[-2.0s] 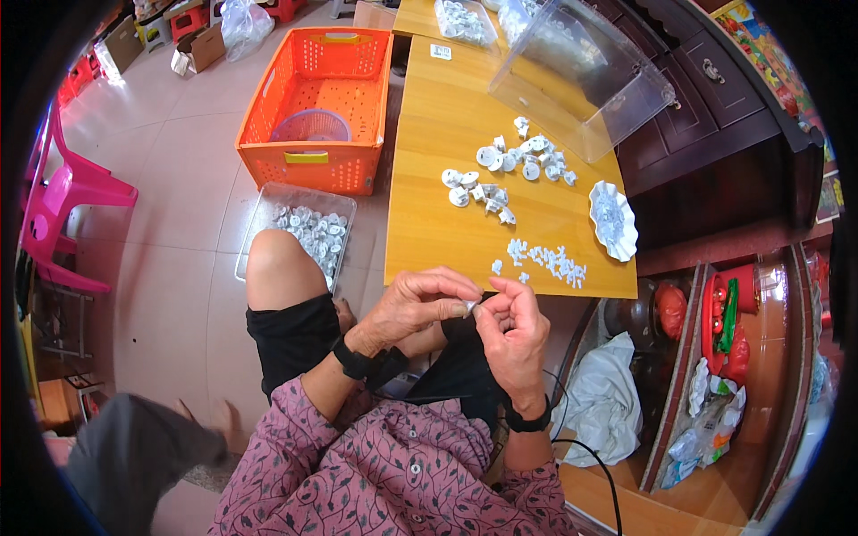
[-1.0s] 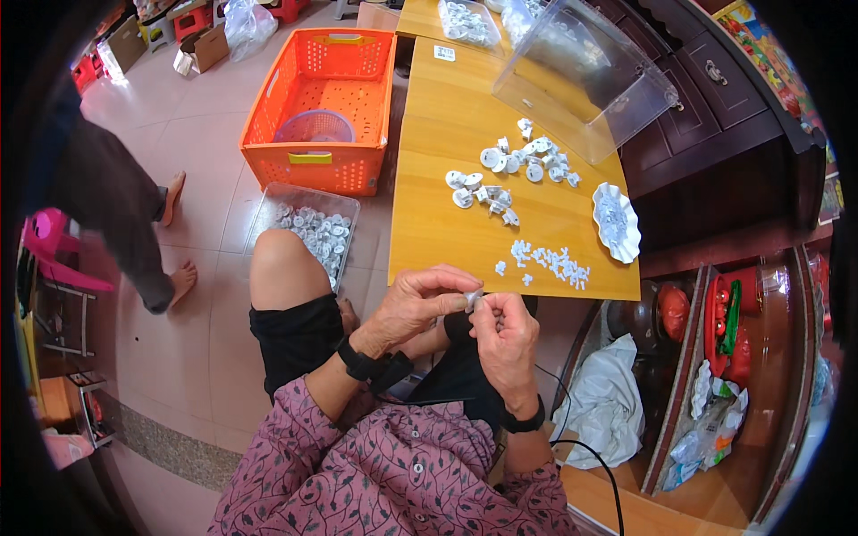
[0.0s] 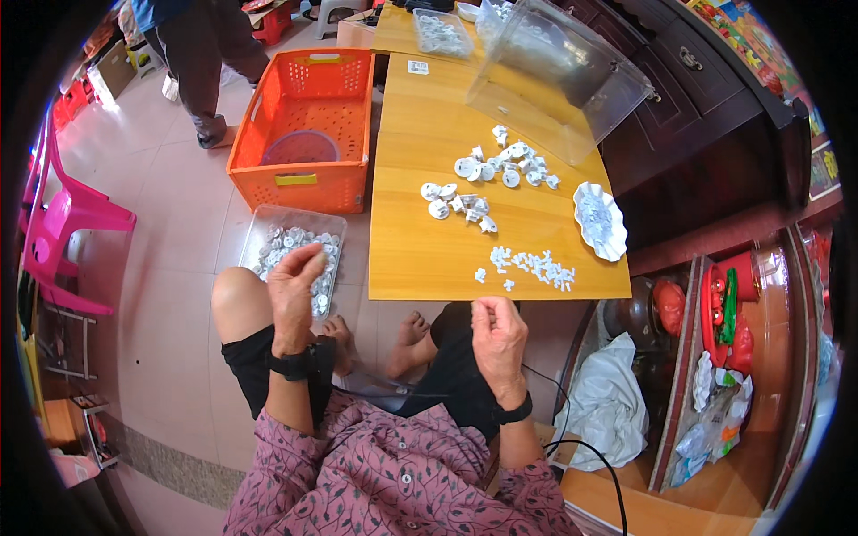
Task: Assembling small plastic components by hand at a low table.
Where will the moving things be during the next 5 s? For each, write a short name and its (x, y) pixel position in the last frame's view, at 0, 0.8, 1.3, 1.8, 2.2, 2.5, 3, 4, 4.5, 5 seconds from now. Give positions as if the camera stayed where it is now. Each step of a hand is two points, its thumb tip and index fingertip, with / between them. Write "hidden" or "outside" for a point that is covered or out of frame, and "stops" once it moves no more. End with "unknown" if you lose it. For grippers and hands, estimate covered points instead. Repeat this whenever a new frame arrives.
white round plastic part: (438, 209) (444, 207) (431, 237) (436, 276) (449, 291) (455, 300) (455, 303) (459, 308) stops
small white plastic pin: hidden hidden (507, 282) (496, 290) (486, 297) (476, 303) (464, 306) (468, 311) hidden hidden
left hand: (323, 258)/(321, 246) (440, 220)/(446, 200) (427, 244)/(429, 229) (426, 270)/(437, 261) (432, 286)/(450, 272) (440, 300)/(453, 282) (442, 315)/(453, 287) (444, 310)/(460, 290) (449, 317)/(462, 292) (450, 323)/(461, 297)
right hand: (479, 303)/(483, 303) (495, 284)/(497, 281) (502, 293)/(504, 287) (485, 304)/(491, 285) (492, 301)/(495, 298) (483, 305)/(485, 303) (468, 308)/(470, 306) (474, 313)/(476, 312) (472, 316)/(474, 318) (468, 318)/(473, 319)

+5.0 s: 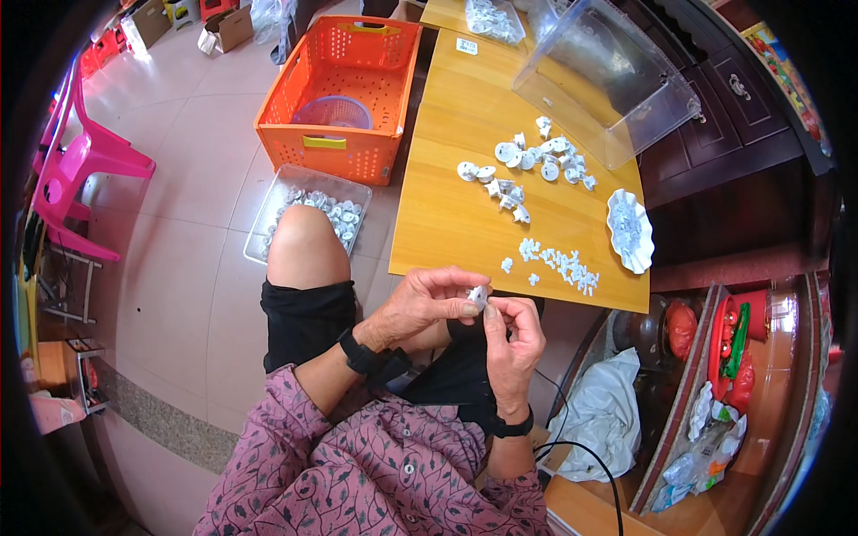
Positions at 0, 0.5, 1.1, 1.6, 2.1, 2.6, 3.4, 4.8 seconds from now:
white round plastic part: (493, 189) (493, 189) (493, 189) (493, 189) (488, 191) (485, 217) (478, 267) (485, 283)
small white plastic pin: hidden hidden hidden hidden (507, 262) (508, 269) (510, 288) (495, 286)
left hand: (470, 310)/(484, 284) (468, 311)/(482, 284) (332, 217)/(330, 206) (449, 205)/(444, 197) (482, 206)/(488, 203) (463, 242)/(467, 231) (475, 284)/(483, 250) (479, 298)/(492, 266)
right hand: (489, 307)/(493, 309) (481, 306)/(487, 309) (518, 294)/(520, 296) (521, 279)/(526, 268) (514, 281)/(516, 268) (506, 290)/(516, 268) (510, 293)/(513, 288) (498, 290)/(499, 286)

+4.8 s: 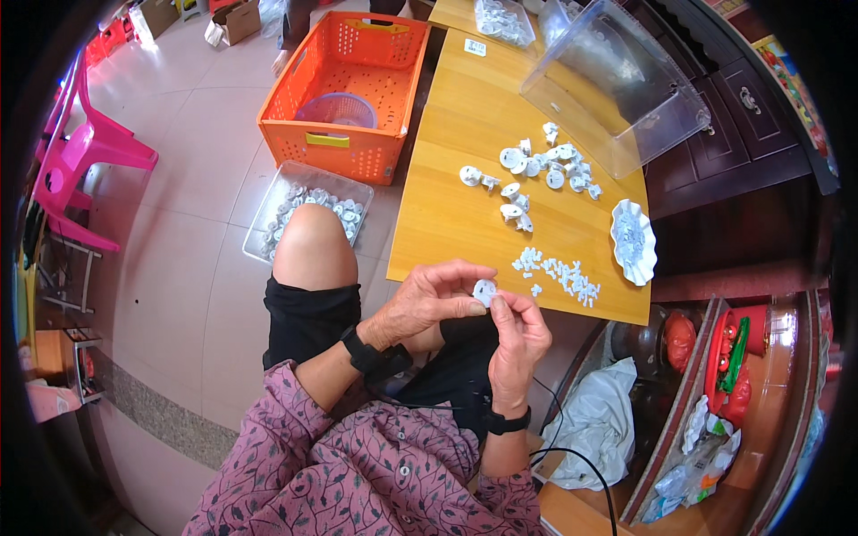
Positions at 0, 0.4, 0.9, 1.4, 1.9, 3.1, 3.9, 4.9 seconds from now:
white round plastic part: (484, 292) (484, 296) (481, 297) (482, 298) (439, 244) hidden hidden hidden
white round plastic part: (471, 176) (471, 176) (471, 176) (471, 176) (471, 176) hidden (482, 274) (485, 286)
small white plastic pin: hidden hidden hidden hidden hidden (519, 288) (515, 299) (494, 287)
left hand: (477, 308)/(492, 275) (476, 311)/(491, 279) (476, 312)/(490, 282) (476, 314)/(491, 284) (435, 252)/(440, 226) (472, 209)/(480, 199) (466, 267)/(483, 255) (467, 286)/(482, 267)
right hand: (497, 300)/(497, 296) (496, 304)/(500, 305) (490, 308)/(497, 304) (489, 308)/(496, 310) (512, 309)/(515, 310) (508, 306)/(518, 293) (514, 304)/(519, 304) (498, 294)/(499, 295)

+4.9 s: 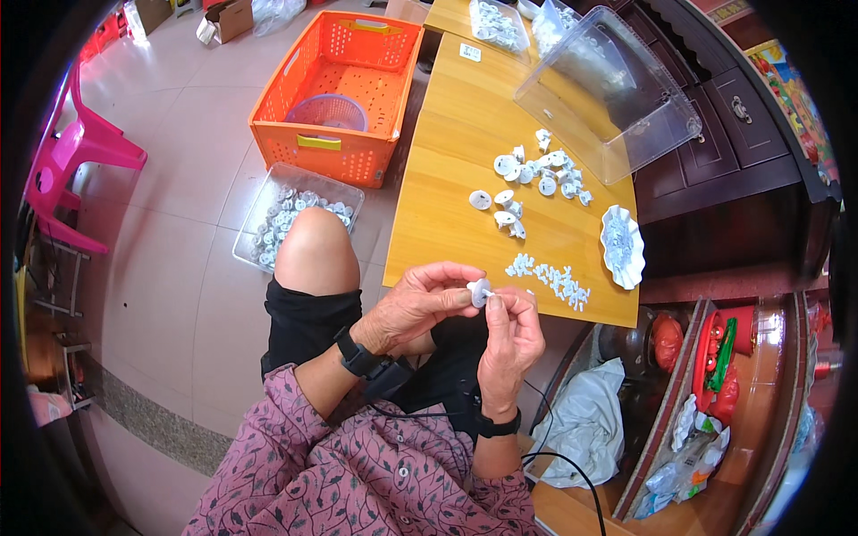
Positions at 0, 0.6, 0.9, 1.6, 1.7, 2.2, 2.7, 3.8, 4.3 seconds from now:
small white plastic pin: (489, 293) (491, 300) (491, 303) (495, 274) stops
small white plastic pin: hidden hidden hidden (482, 280) (482, 280) (482, 280) (479, 298) (481, 295) hidden
left hand: (463, 292)/(477, 273) (465, 298)/(478, 279) (465, 298)/(478, 279) (455, 284)/(466, 265) (455, 283)/(467, 265) (452, 283)/(464, 263) (453, 283)/(465, 263) (457, 293)/(473, 277) (463, 310)/(480, 298)
right hand: (493, 300)/(494, 301) (493, 306)/(512, 304) (492, 307)/(519, 305) (507, 281)/(508, 280) (512, 281)/(513, 279) (493, 292)/(496, 277) (486, 307)/(492, 296) (483, 300)/(492, 299) (482, 309)/(487, 308)

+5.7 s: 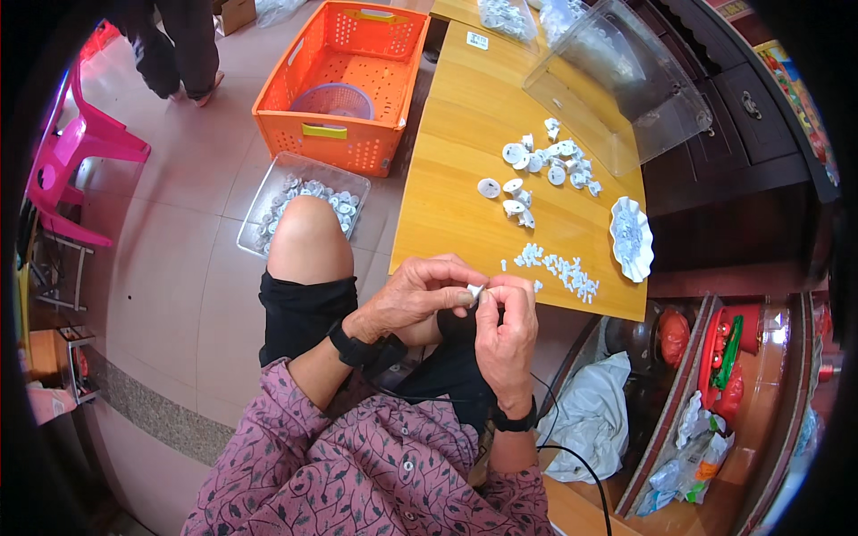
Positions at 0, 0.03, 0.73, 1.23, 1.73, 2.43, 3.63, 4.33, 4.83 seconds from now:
white round plastic part: (475, 292) (475, 292) (458, 296) (352, 210) hidden hidden hidden hidden hidden
white round plastic part: (488, 188) (488, 188) (488, 188) (488, 188) (488, 188) hidden (466, 288) stops
left hand: (470, 296)/(484, 283) (469, 297)/(483, 284) (450, 297)/(467, 284) (349, 213)/(353, 199) (412, 202)/(409, 188) (470, 208)/(465, 201) (466, 291)/(481, 269) (460, 297)/(472, 268) (458, 300)/(468, 266)
right hand: (487, 296)/(493, 295) (486, 296)/(492, 295) (470, 296)/(475, 296) (510, 277)/(511, 263) (513, 277)/(515, 266) (487, 287)/(498, 268) (510, 298)/(512, 293) (495, 296)/(496, 289) (477, 292)/(478, 288)

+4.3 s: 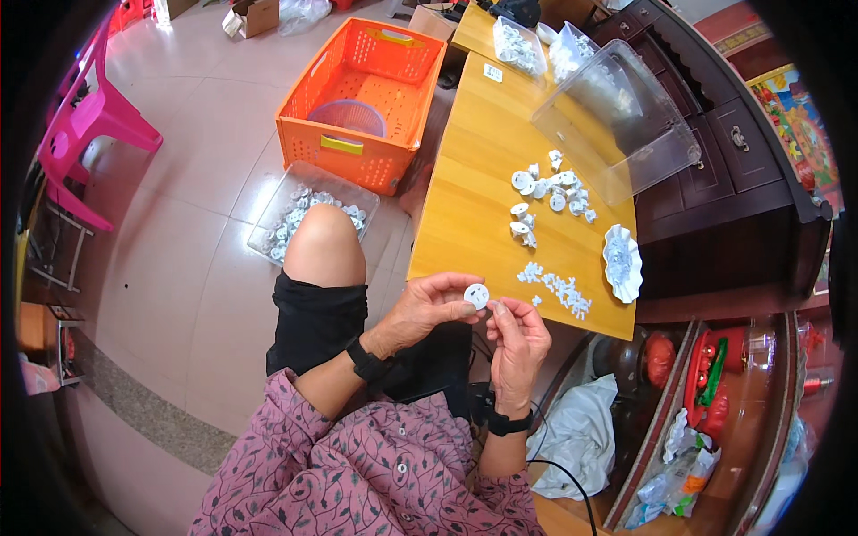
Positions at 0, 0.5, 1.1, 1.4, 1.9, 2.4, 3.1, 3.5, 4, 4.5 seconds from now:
white round plastic part: (476, 296) (473, 293) (467, 295) (467, 294) (465, 297) (463, 296) (395, 240) hidden hidden hidden
left hand: (468, 305)/(479, 280) (467, 307)/(476, 278) (465, 312)/(473, 284) (462, 312)/(470, 284) (462, 313)/(470, 286) (457, 309)/(467, 284) (394, 249)/(394, 227) (335, 217)/(321, 206) (468, 246)/(469, 230) (491, 246)/(503, 238)
right hand: (501, 305)/(501, 299) (485, 301)/(485, 298) (476, 306)/(480, 303) (477, 306)/(484, 302) (473, 306)/(481, 306) (474, 308)/(475, 307) (505, 291)/(507, 291) (535, 266)/(539, 241) (525, 293)/(526, 279) (518, 302)/(516, 282)

